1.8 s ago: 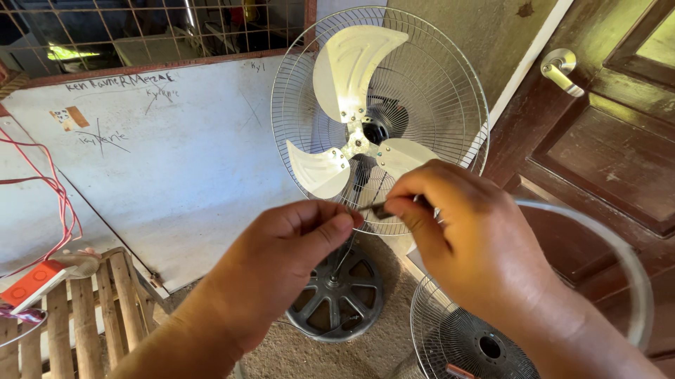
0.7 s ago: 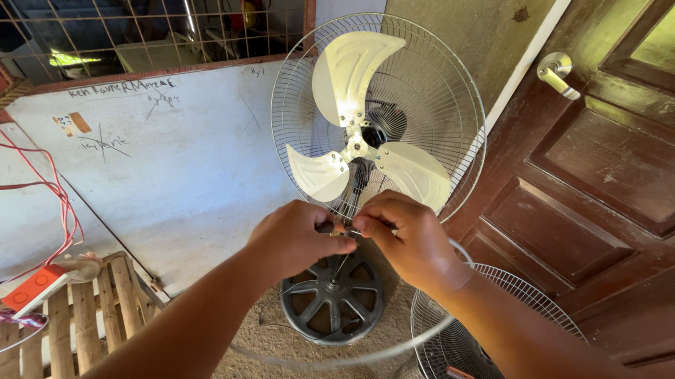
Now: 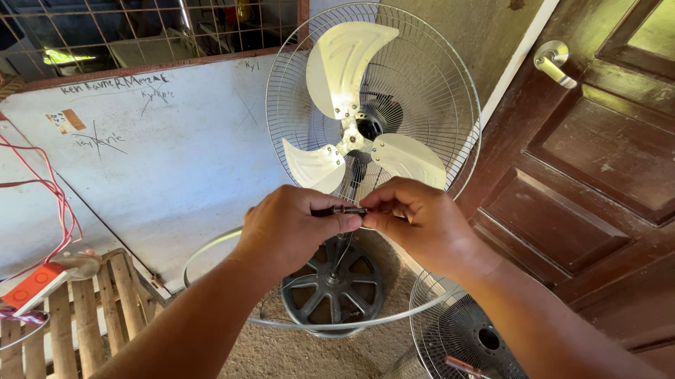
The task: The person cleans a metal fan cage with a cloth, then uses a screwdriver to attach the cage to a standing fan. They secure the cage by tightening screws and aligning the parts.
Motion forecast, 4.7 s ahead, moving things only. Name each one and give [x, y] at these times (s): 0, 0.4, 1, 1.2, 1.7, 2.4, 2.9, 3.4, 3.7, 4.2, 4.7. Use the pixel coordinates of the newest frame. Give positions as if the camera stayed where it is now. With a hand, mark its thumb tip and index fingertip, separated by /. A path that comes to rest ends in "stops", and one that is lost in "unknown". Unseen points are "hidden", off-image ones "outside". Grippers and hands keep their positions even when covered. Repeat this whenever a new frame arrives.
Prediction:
thin metal fan guard ring: [340, 324] [339, 322] [335, 344] [338, 321] [347, 355] [398, 266] [386, 273] [382, 254] [361, 236] [346, 231] [344, 231]
long screwdriver with amber handle: [470, 370] [470, 370] [470, 370] [470, 370] [470, 370] [493, 371] outside [474, 319] [468, 259] [445, 257] [445, 258]
left hand: [359, 224]/[351, 216] [372, 229]/[354, 224] [374, 239]/[356, 227] [374, 242]/[363, 228] [398, 250]/[381, 240] [389, 270]/[377, 262] [381, 277]/[368, 271] [375, 258]/[361, 256] [352, 236]/[340, 230] [333, 231]/[326, 221] [332, 232]/[329, 226]
right hand: [370, 218]/[367, 207] [369, 217]/[373, 211] [379, 229]/[377, 224] [380, 236]/[382, 236] [401, 245]/[401, 236] [462, 345]/[470, 340] [449, 366]/[450, 371] [479, 355]/[487, 348] [495, 295]/[487, 255] [473, 283]/[466, 239] [472, 285]/[468, 243]

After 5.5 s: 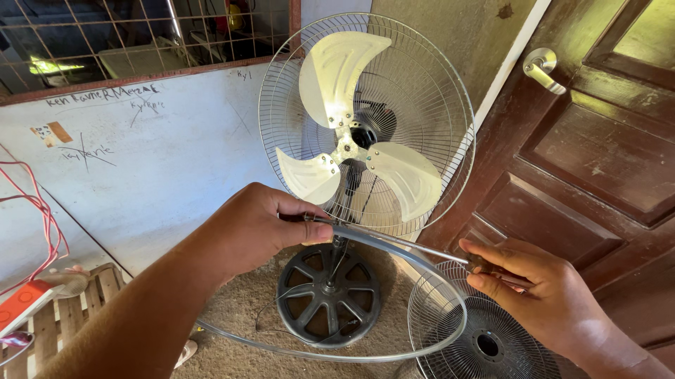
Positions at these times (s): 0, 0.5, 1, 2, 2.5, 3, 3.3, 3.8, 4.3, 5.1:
thin metal fan guard ring: [344, 233] [339, 248] [334, 260] [324, 256] [325, 267] [327, 266] [319, 263] [327, 266] [329, 268] [334, 276]
long screwdriver with amber handle: [439, 254] [440, 272] [430, 277] [417, 285] [417, 288] [421, 289] [413, 287] [420, 286] [420, 289] [424, 293]
left hand: [333, 233]/[329, 228] [328, 248]/[323, 242] [322, 260]/[318, 253] [313, 257]/[310, 250] [316, 267]/[311, 262] [316, 268]/[311, 262] [311, 265]/[305, 256] [316, 268]/[309, 263] [318, 269]/[311, 264] [324, 279]/[317, 274]
right hand: [469, 283]/[463, 246] [486, 283]/[472, 278] [471, 288]/[464, 280] [455, 319]/[455, 293] [469, 314]/[469, 298] [462, 307]/[458, 300] [473, 317]/[463, 296] [470, 301]/[458, 296] [470, 299]/[461, 298] [473, 315]/[469, 308]

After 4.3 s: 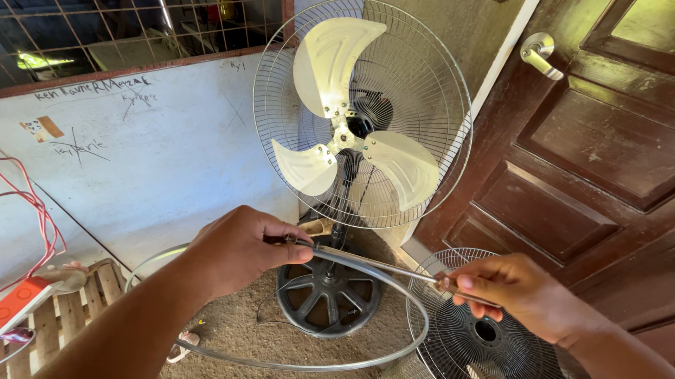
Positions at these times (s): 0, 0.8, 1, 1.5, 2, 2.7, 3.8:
thin metal fan guard ring: [324, 256] [329, 263] [329, 253] [317, 248] [319, 241] [319, 235] [314, 191]
long screwdriver with amber handle: [416, 276] [419, 279] [419, 280] [403, 261] [404, 249] [410, 237] [407, 201]
left hand: [313, 256]/[306, 252] [319, 266]/[312, 262] [318, 253]/[312, 249] [305, 248]/[300, 241] [303, 245]/[303, 241] [304, 234]/[304, 231] [296, 193]/[298, 186]
right hand: [465, 284]/[456, 284] [468, 300]/[464, 293] [463, 279]/[462, 302] [444, 268]/[430, 264] [443, 252]/[437, 256] [440, 248]/[439, 238] [441, 221]/[447, 207]

